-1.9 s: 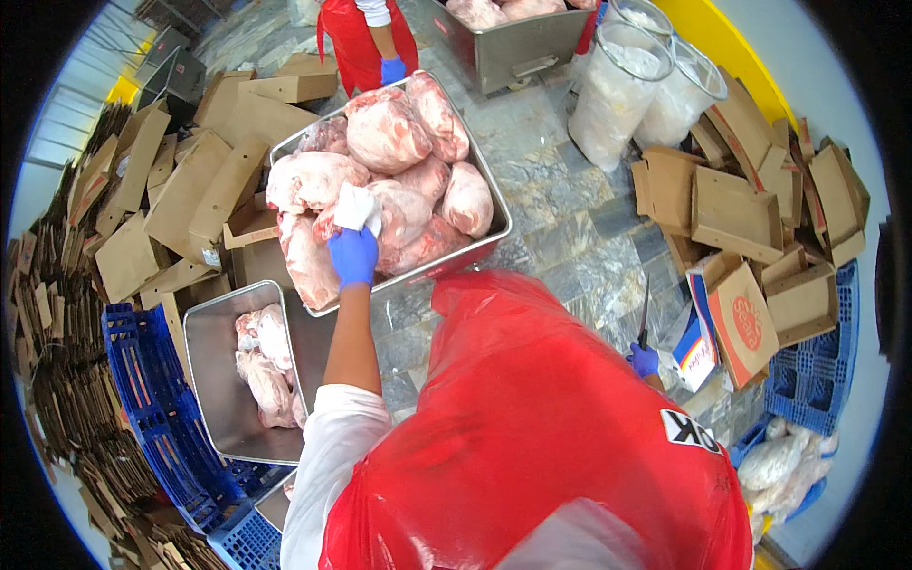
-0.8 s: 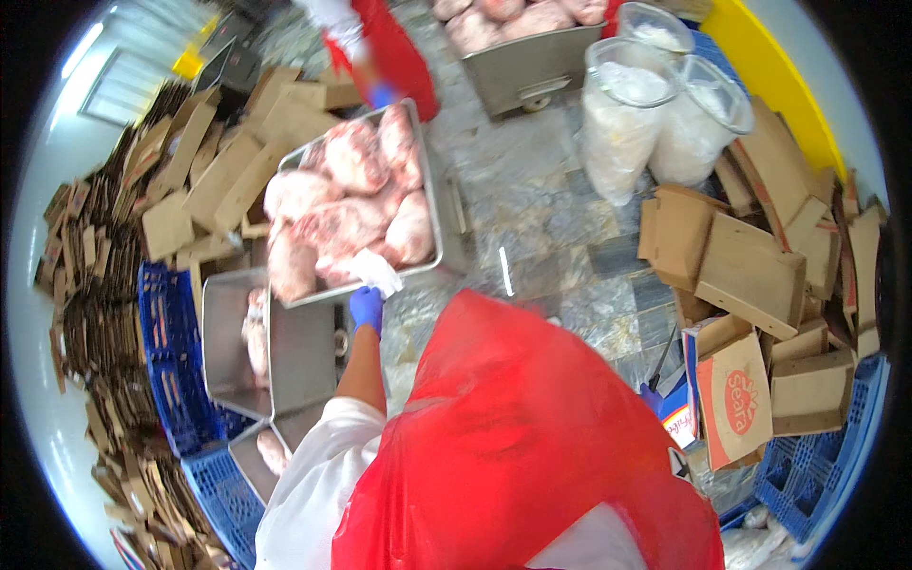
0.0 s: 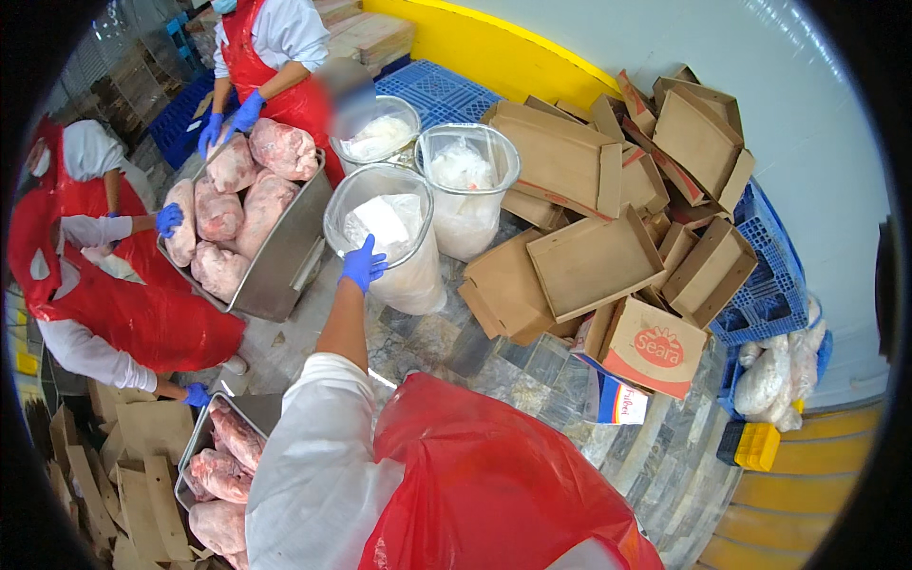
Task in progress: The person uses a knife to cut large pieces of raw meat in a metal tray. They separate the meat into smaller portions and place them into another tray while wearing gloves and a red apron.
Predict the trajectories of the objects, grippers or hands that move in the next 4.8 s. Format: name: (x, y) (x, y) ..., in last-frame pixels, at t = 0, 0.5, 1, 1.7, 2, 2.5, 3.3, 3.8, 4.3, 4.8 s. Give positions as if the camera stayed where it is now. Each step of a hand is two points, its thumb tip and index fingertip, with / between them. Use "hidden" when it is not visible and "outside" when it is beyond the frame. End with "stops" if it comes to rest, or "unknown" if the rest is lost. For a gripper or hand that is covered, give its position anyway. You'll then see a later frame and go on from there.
black-handled knife: (583, 416) (558, 373) (529, 327) (424, 489) outside outside outside outside outside outside
left hand: (373, 239)/(377, 248) (346, 362)/(345, 364) outside outside outside outside outside outside outside outside
right hand: (576, 465)/(575, 471) (588, 370)/(589, 374) (545, 334)/(548, 331) (457, 491)/(457, 477) outside outside outside outside (333, 569)/(315, 568) outside

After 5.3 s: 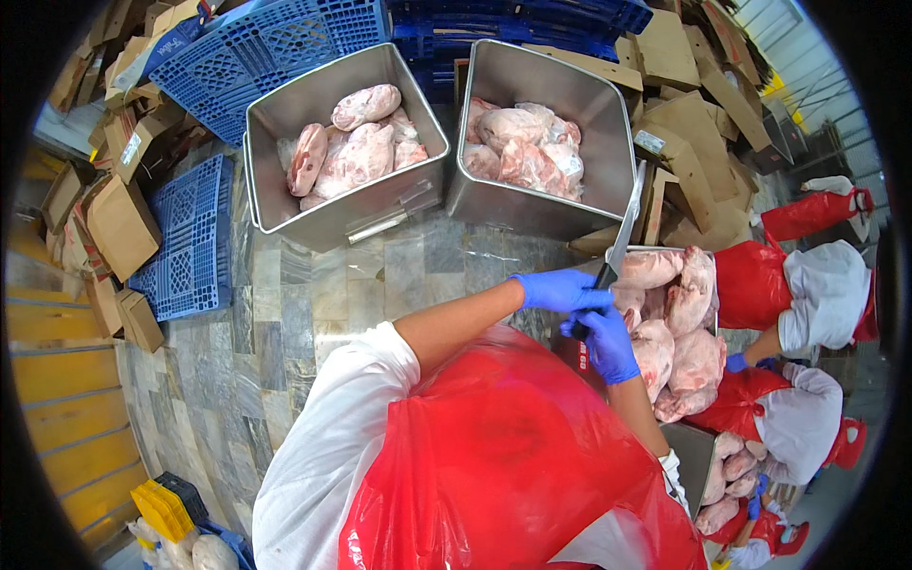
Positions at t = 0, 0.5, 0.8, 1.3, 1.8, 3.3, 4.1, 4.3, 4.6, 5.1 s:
black-handled knife: (621, 242) (612, 235) (616, 213) (616, 254) (598, 243) (622, 242) (622, 236) (623, 237) (622, 242) (640, 248)
left hand: (608, 302)/(597, 299) (391, 279)/(377, 284) (465, 200)/(457, 202) (525, 192)/(528, 191) (511, 207)/(509, 207) (504, 179)/(486, 166) (508, 180)/(491, 166) (508, 179)/(492, 164) (508, 180)/(493, 167) (475, 183)/(471, 177)
right hand: (584, 311)/(581, 305) (602, 280)/(604, 287) (609, 252)/(609, 258) (607, 272)/(606, 281) (601, 261)/(604, 273) (610, 258)/(613, 276) (612, 253)/(613, 269) (612, 253)/(614, 269) (612, 261)/(616, 276) (625, 270)/(624, 284)

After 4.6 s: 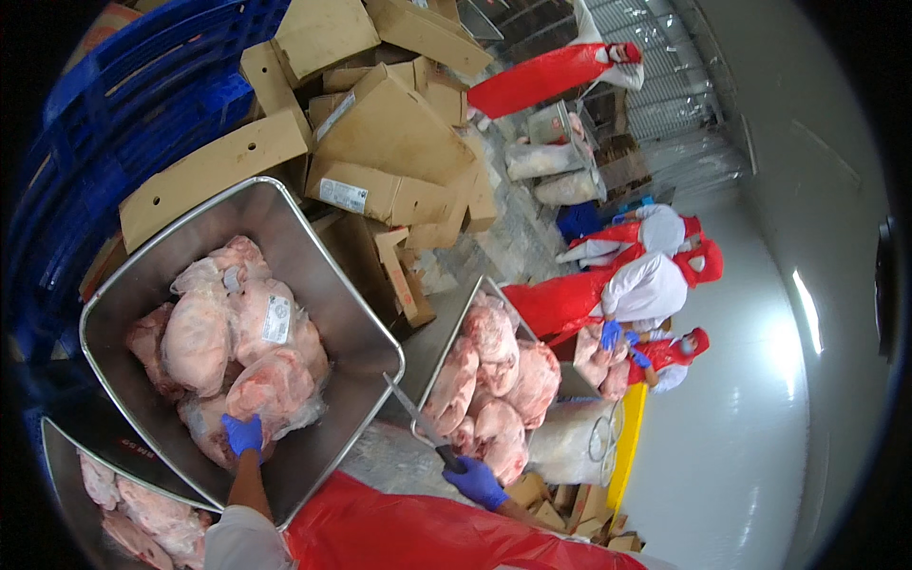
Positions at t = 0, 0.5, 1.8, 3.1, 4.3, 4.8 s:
black-handled knife: (423, 423) (446, 420) (532, 418) (542, 406) hidden hidden
left hand: (254, 416)/(227, 413) (235, 443)/(223, 435) (245, 497)/(225, 497) (262, 503)/(241, 500) (263, 510)/(248, 508) (262, 503)/(244, 500)
right hand: (444, 472)/(452, 469) (457, 463)/(461, 463) (529, 437)/(525, 430) (553, 412)/(549, 408) stops

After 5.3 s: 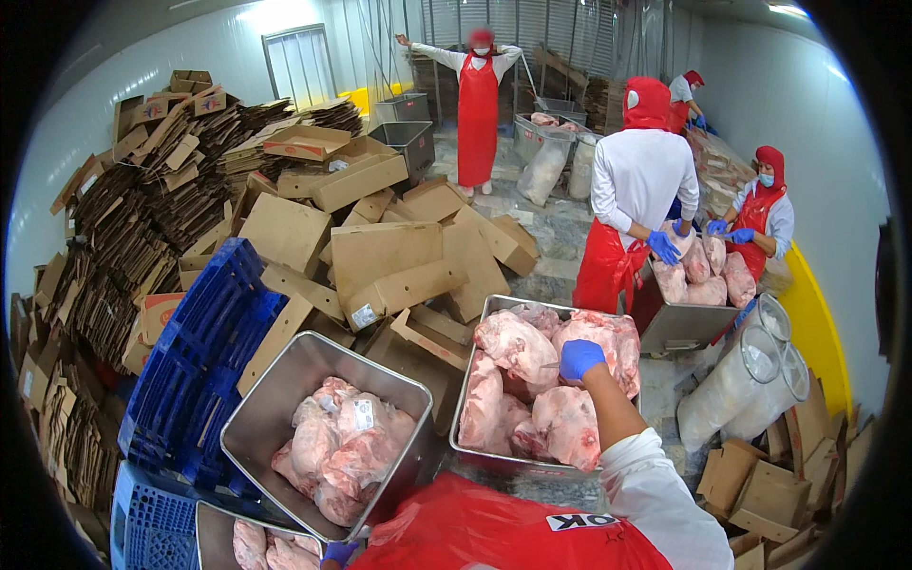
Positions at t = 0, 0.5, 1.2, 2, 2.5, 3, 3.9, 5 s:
left hand: (361, 540)/(351, 543) (361, 543)/(350, 545) (260, 297)/(228, 268) (250, 347)/(250, 350) (347, 529)/(334, 532) (348, 534)/(333, 536) (344, 534)/(335, 541) (336, 532)/(330, 536)
right hand: (566, 365)/(571, 361) (565, 366)/(570, 362) (565, 355)/(569, 351) (552, 348)/(553, 341) (566, 344)/(565, 338) (557, 345)/(564, 339) (558, 347)/(565, 341) (565, 348)/(568, 340)

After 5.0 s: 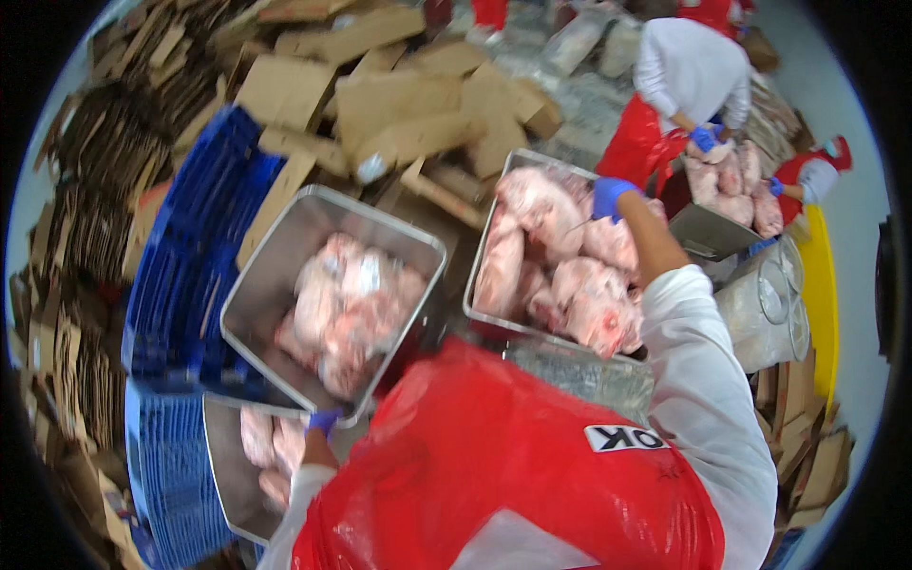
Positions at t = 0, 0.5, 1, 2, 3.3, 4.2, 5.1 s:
black-handled knife: hidden (597, 264) (535, 308) (461, 240) (488, 228) (499, 225) (504, 227)
oval pink meat piece in plastic: (363, 326) (363, 326) (363, 326) (363, 326) (375, 336) (416, 305) (399, 348)
left hand: (341, 410)/(335, 415) (346, 415)/(333, 420) (347, 422)/(332, 424) (352, 418)/(342, 417) (341, 362)/(361, 357) (386, 349)/(379, 347) (342, 368)/(336, 371)
right hand: (595, 218)/(598, 210) (602, 278)/(607, 266) (547, 345)/(558, 325) (485, 271)/(490, 260) (495, 259)/(502, 248) (504, 255)/(512, 247) (508, 258)/(516, 248)

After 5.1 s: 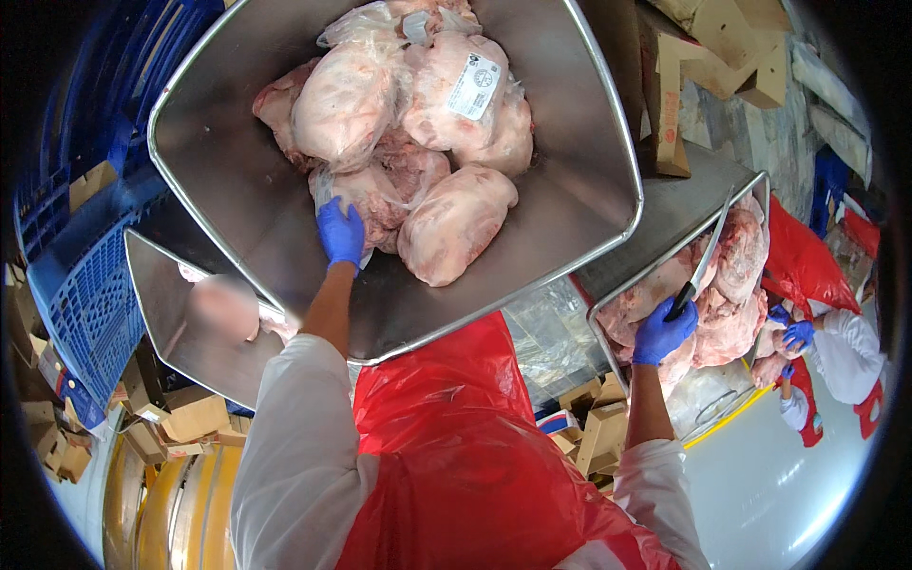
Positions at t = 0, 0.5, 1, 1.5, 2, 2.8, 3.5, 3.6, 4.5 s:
black-handled knife: (701, 265) (714, 276) (714, 284) (710, 282) (710, 263) (500, 167) (527, 180) (526, 161) (428, 140)
pale rounded meat piece in plastic: (346, 103) (346, 103) (346, 103) (346, 103) (346, 103) (346, 103) (349, 68) (370, 14) (411, 35)
white paper label: (323, 198) (323, 198) (323, 198) hidden hidden (293, 169) (272, 111) (287, 51) (293, 161)
left hand: (352, 206)/(338, 200) (330, 176)/(319, 168) (321, 172)/(321, 164) (349, 188)/(328, 180) (352, 188)/(326, 184) (302, 175)/(313, 170) (288, 97)/(308, 85) (295, 49)/(327, 42) (318, 170)/(317, 178)
right hand: (671, 299)/(685, 299) (682, 308)/(694, 308) (688, 306)/(698, 308) (685, 305)/(695, 309) (680, 291)/(693, 293) (468, 190)/(465, 197) (479, 230)/(473, 229) (480, 213)/(474, 213) (415, 182)/(417, 191)

